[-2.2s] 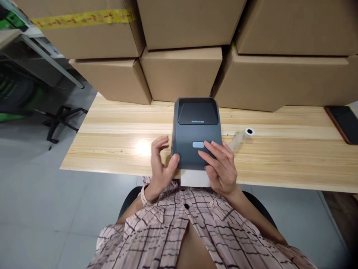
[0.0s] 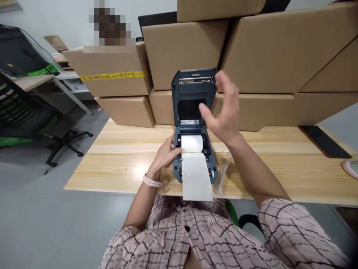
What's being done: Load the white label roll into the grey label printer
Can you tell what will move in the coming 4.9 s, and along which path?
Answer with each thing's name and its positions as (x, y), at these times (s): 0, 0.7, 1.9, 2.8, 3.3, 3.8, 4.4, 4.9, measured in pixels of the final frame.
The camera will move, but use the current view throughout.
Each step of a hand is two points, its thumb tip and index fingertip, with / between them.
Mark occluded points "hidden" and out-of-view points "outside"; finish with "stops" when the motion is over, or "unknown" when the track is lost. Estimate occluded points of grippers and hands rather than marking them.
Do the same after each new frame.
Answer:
large white label roll: (192, 143) (214, 135) (223, 134) stops
small white paper roll with black core: (237, 149) (237, 149) (242, 152) (189, 146) stops
left hand: (183, 149)/(177, 132) (178, 150)/(180, 135) (178, 149)/(181, 135) (178, 149)/(180, 134) (183, 148)/(179, 135) (184, 147)/(180, 134) (181, 142)/(178, 136) (171, 151)/(167, 142)
right hand: (199, 108)/(212, 73) (216, 147)/(201, 111) (240, 159)/(226, 149) (191, 158)/(186, 157) (193, 172)/(186, 168) (194, 177)/(186, 170) (204, 180)/(193, 169) (224, 67)/(207, 73)

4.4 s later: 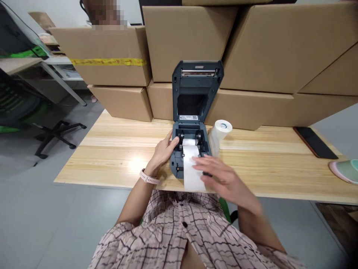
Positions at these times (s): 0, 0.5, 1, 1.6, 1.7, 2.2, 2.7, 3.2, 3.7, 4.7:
grey label printer with hinged lid: (191, 123) (191, 124) (191, 146) (192, 148) (192, 148) (192, 148) (192, 148) (192, 126) (191, 122) (191, 122)
small white paper roll with black core: (189, 142) (189, 142) (189, 142) (189, 142) (189, 142) (189, 142) (189, 142) (189, 142) (188, 142) (243, 142)
left hand: (179, 137)/(176, 131) (169, 146)/(164, 136) (192, 161)/(172, 135) (173, 178)/(172, 175) (178, 179)/(186, 195) (196, 181)/(193, 197) (187, 183)/(187, 200) (176, 139)/(169, 129) (178, 144)/(177, 127) (178, 145)/(177, 127)
right hand: (201, 175)/(191, 165) (230, 58)/(211, 64) (205, 166)/(193, 153) (203, 163)/(192, 155) (203, 164)/(192, 156) (195, 164)/(192, 153) (197, 186)/(205, 153) (205, 86)/(214, 50) (192, 139)/(184, 140) (239, 144)/(233, 133)

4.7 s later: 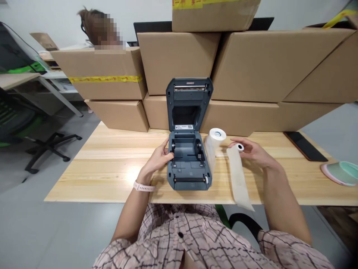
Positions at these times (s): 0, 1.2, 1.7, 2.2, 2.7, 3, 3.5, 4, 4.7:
grey label printer with hinged lid: (187, 134) (187, 134) (187, 134) (187, 134) (187, 134) (186, 134) (187, 135) (188, 156) (189, 157)
large white label roll: (216, 140) (192, 140) (185, 150) stops
small white paper roll with black core: (238, 150) hidden hidden (229, 151) stops
left hand: (175, 156)/(174, 137) (176, 155)/(174, 137) (175, 155)/(173, 138) (177, 153)/(172, 137) (193, 167)/(191, 158) (212, 197)/(197, 161) (205, 200)/(202, 170) (187, 205)/(191, 203) (180, 178)/(165, 153)
right hand: (234, 153)/(228, 141) (191, 150)/(184, 132) (184, 159)/(177, 147) (189, 108)/(189, 77) (196, 84)/(189, 76) (193, 86)/(189, 75) (192, 90)/(191, 78) (194, 196)/(189, 165) (189, 201)/(190, 170)

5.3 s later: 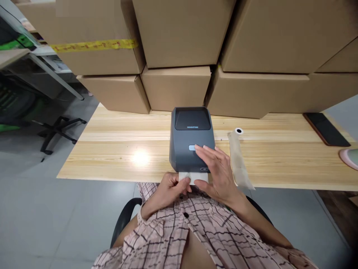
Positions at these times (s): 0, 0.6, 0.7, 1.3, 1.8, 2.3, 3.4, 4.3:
grey label printer with hinged lid: (192, 140) (192, 140) (193, 140) (194, 121) (192, 114) stops
large white label roll: (190, 132) (190, 132) (190, 132) (190, 132) (189, 132) (217, 122) (224, 121) (224, 121)
small white paper roll with black core: (238, 133) (238, 133) (238, 133) hidden hidden hidden (242, 133) (189, 136)
left hand: (192, 177)/(191, 193) (182, 171)/(168, 146) (179, 170)/(168, 146) (177, 129)/(169, 110) (176, 138)/(173, 124) (174, 138)/(175, 123) (174, 138)/(176, 124) (179, 137)/(176, 124)
right hand: (194, 181)/(195, 152) (203, 166)/(209, 144) (211, 166)/(219, 143) (209, 98)/(234, 47) (185, 129)/(175, 106) (219, 140)/(198, 96) (236, 138)/(229, 131) (194, 184)/(184, 159)

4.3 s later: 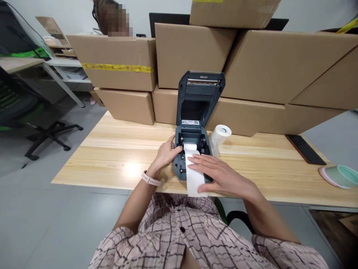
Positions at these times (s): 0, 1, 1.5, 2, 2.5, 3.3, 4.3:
grey label printer with hinged lid: (193, 128) (193, 128) (197, 141) (194, 150) (197, 149) (197, 149) (197, 128)
left hand: (182, 147)/(179, 135) (184, 147)/(177, 136) (165, 164)/(164, 154) (188, 160)/(173, 140) (183, 179)/(181, 201) (169, 166)/(172, 178) (187, 146)/(180, 127)
right hand: (196, 191)/(187, 168) (246, 103)/(244, 83) (240, 111)/(209, 114) (206, 164)/(195, 152) (206, 163)/(197, 155) (201, 180)/(198, 155) (204, 112)/(197, 97)

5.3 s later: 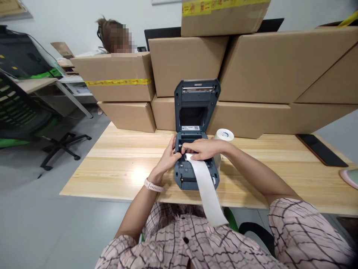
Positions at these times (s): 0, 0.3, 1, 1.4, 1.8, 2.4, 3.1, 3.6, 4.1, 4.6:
grey label printer with hinged lid: (194, 134) (194, 134) (194, 134) (194, 134) (194, 134) (194, 134) (194, 134) (194, 134) (193, 132) (195, 155)
large white label roll: (223, 138) (223, 138) (223, 140) (230, 133) (193, 146) (193, 150) (193, 150) (193, 150) (193, 150) hidden
small white paper roll with black core: (192, 157) (233, 156) (240, 156) stops
left hand: (182, 155)/(176, 132) (182, 155)/(179, 132) (182, 155)/(177, 133) (181, 156)/(178, 133) (182, 155)/(176, 134) (182, 156)/(178, 133) (184, 153)/(178, 133) (189, 161)/(176, 143) (194, 182)/(170, 157) (182, 183)/(163, 156)
right hand: (192, 157)/(182, 154) (237, 161)/(218, 146) (235, 148)/(229, 130) (231, 135)/(217, 123) (188, 158)/(184, 144) (196, 183)/(185, 169) (194, 208)/(184, 173) (205, 223)/(185, 182) (226, 70)/(217, 64) (216, 168)/(199, 157)

